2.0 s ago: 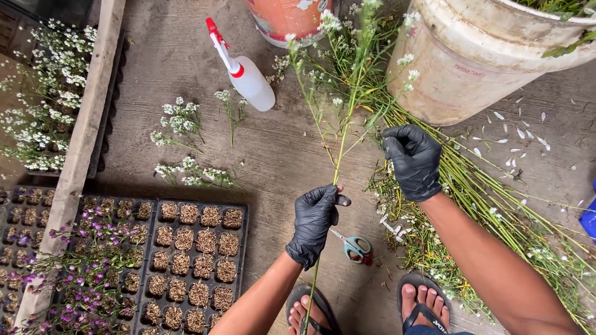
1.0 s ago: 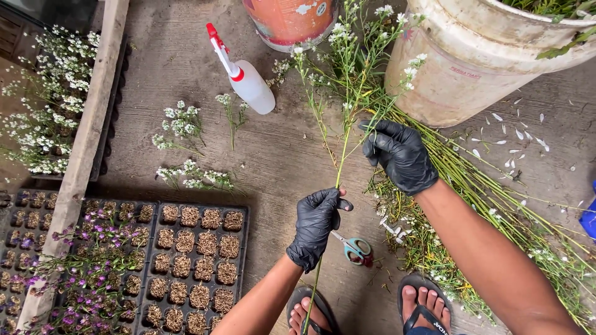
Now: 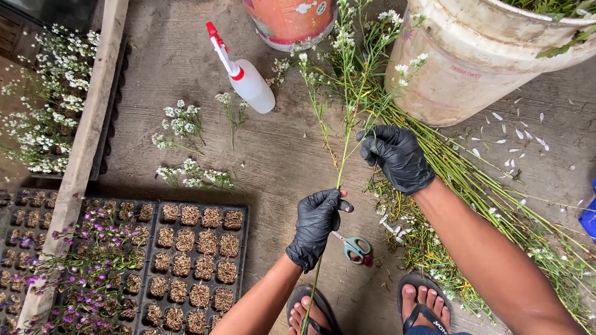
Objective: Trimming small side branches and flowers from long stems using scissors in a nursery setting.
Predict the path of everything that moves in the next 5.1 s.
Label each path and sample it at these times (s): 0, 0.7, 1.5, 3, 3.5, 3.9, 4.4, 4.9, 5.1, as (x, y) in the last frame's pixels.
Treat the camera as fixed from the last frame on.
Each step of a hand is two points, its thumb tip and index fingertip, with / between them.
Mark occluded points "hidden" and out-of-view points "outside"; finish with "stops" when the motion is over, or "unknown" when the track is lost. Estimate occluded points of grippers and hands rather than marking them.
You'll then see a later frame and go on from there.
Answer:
right hand: (362, 142)/(361, 140) (381, 157)/(386, 154) (366, 139)/(371, 139) (377, 129)/(380, 131) (380, 123)/(382, 136) (378, 122)/(381, 135) (373, 133)/(373, 142) (370, 173)/(375, 177) (370, 153)/(372, 149)

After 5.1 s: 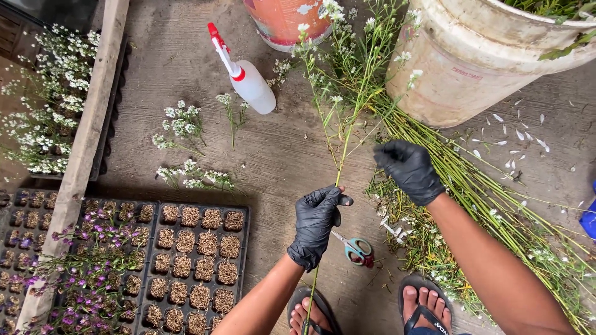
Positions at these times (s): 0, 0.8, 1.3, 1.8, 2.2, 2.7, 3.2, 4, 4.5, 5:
long white-flowered stem: (343, 161) (352, 163) (357, 163) (357, 163) (358, 163) (361, 164) (360, 165) (348, 160) (320, 162) (313, 165)
left hand: (343, 188)/(345, 187) (347, 193)/(352, 195) (350, 196)/(355, 197) (349, 197)/(355, 198) (351, 197)/(356, 198) (352, 198)/(358, 200) (351, 198)/(356, 201) (343, 193)/(347, 194) (316, 193)/(324, 192) (313, 197)/(317, 195)
right hand: (372, 153)/(374, 149) (398, 130)/(384, 122) (397, 134)/(386, 129) (405, 133)/(393, 126) (410, 135)/(393, 122) (408, 135)/(396, 131) (399, 135)/(389, 132) (353, 235)/(354, 222) (349, 253)/(354, 244) (352, 252)/(352, 232)

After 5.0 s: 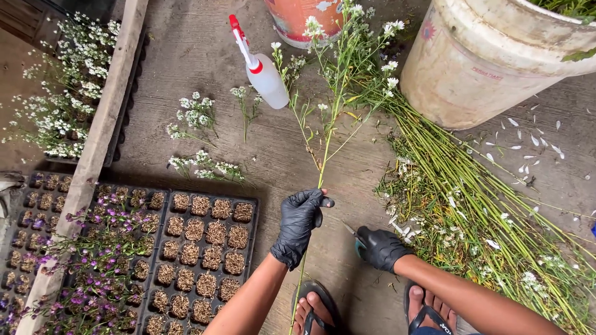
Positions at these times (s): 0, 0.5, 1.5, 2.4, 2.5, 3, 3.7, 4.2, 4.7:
long white-flowered stem: (325, 160) (321, 159) (313, 170) (298, 183) (295, 183) (283, 192) (286, 185) (321, 173) (327, 172)
teal-handled scissors: (359, 242) (363, 210) (330, 201) (334, 231) (336, 236) (343, 237) stops
small white flower sprig: hidden hidden hidden (329, 170) (329, 170) (331, 171) (306, 171) (285, 172) (285, 172)
left hand: (324, 191)/(327, 190) (319, 191)/(321, 190) (315, 200)/(315, 200) (302, 214)/(303, 212) (300, 213)/(301, 210) (289, 220)/(291, 218) (293, 208)/(295, 208) (327, 200)/(327, 199) (330, 197)/(331, 196)
right hand: (358, 250)/(358, 231) (363, 209)/(355, 199) (328, 197)/(325, 198) (337, 235)/(334, 225) (340, 240)/(337, 232) (330, 176)/(330, 171) (304, 178)/(302, 170) (324, 175)/(325, 171) (326, 186)/(336, 190)

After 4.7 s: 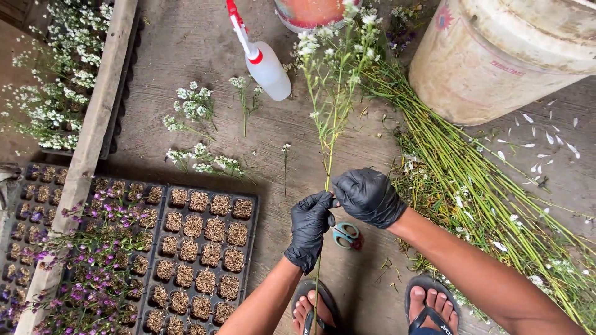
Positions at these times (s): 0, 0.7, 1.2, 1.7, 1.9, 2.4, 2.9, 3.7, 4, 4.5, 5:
long white-flowered stem: (330, 167) (342, 162) (341, 162) (338, 162) (337, 162) (328, 163) (332, 164) (335, 163) (339, 165) (341, 169) (342, 171)
left hand: (332, 194)/(334, 192) (345, 191)/(342, 190) (345, 192)/(341, 190) (343, 192)/(341, 192) (341, 192)/(337, 192) (336, 190)/(334, 191) (338, 191)/(337, 193) (338, 191)/(338, 193) (341, 194)/(342, 194) (342, 195)/(343, 197) (344, 200)/(344, 202)
right hand: (329, 184)/(339, 188) (346, 165)/(347, 168) (344, 166)/(347, 174) (340, 169)/(341, 178) (341, 174)/(341, 183) (367, 193)/(374, 192) (351, 158)/(355, 149) (369, 186)/(379, 185) (354, 167)/(354, 152) (344, 167)/(346, 166) (350, 172)/(346, 168)

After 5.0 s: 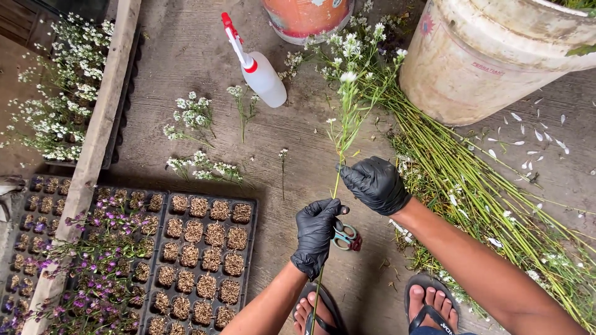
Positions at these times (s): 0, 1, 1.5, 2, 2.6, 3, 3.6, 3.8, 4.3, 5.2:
long white-flowered stem: (338, 173) (312, 165) (308, 167) (317, 168) (322, 168) (319, 170) (304, 182) (303, 181) (300, 181) (295, 197)
teal-handled scissors: (345, 236) (337, 232) (349, 231) (352, 232) (352, 232) (350, 233) (342, 228) (333, 221) (330, 216) (319, 230)
left hand: (341, 201)/(341, 203) (320, 185)/(318, 187) (316, 189)/(315, 191) (321, 190)/(322, 193) (326, 190)/(327, 193) (325, 192)/(322, 193) (311, 205)/(308, 208) (309, 205)/(306, 209) (306, 204)/(304, 209) (301, 221)/(301, 227)
right hand: (345, 173)/(341, 169) (341, 246)/(339, 232) (347, 244)/(347, 226) (330, 151)/(331, 139) (341, 169)/(352, 175) (350, 244)/(349, 228) (339, 231)/(335, 216) (332, 221)/(325, 209) (323, 216)/(318, 206) (312, 226)/(311, 222)

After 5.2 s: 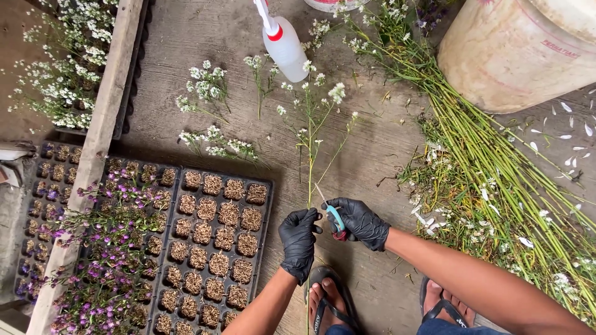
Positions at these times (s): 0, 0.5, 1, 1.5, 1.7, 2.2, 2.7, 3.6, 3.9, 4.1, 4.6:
long white-flowered stem: (310, 181) (306, 180) (308, 179) (317, 179) (323, 178) (309, 187) (308, 194) (315, 191) (310, 195) (308, 196) (304, 195)
teal-handled scissors: (333, 217) (350, 210) (403, 122) (429, 37) (419, 26) (429, 6) (428, 3) outside (421, 25) (403, 59) (373, 115)
left hand: (315, 207)/(315, 213) (313, 205)/(311, 211) (315, 205)/(314, 210) (319, 207)/(320, 211) (324, 208)/(325, 210) (313, 216)/(311, 219) (313, 229)/(314, 233) (317, 224)/(320, 230) (316, 224)/(314, 230) (313, 227)/(311, 232) (310, 221)/(308, 227)
right hand: (326, 213)/(324, 208) (350, 212)/(343, 198) (399, 124)/(401, 112) (438, 31)/(433, 25) (427, 25)/(422, 16) (434, 9)/(429, 2) (430, 8)/outside outside (440, 186)/(435, 191) (437, 275)/(449, 291) (379, 117)/(380, 122)

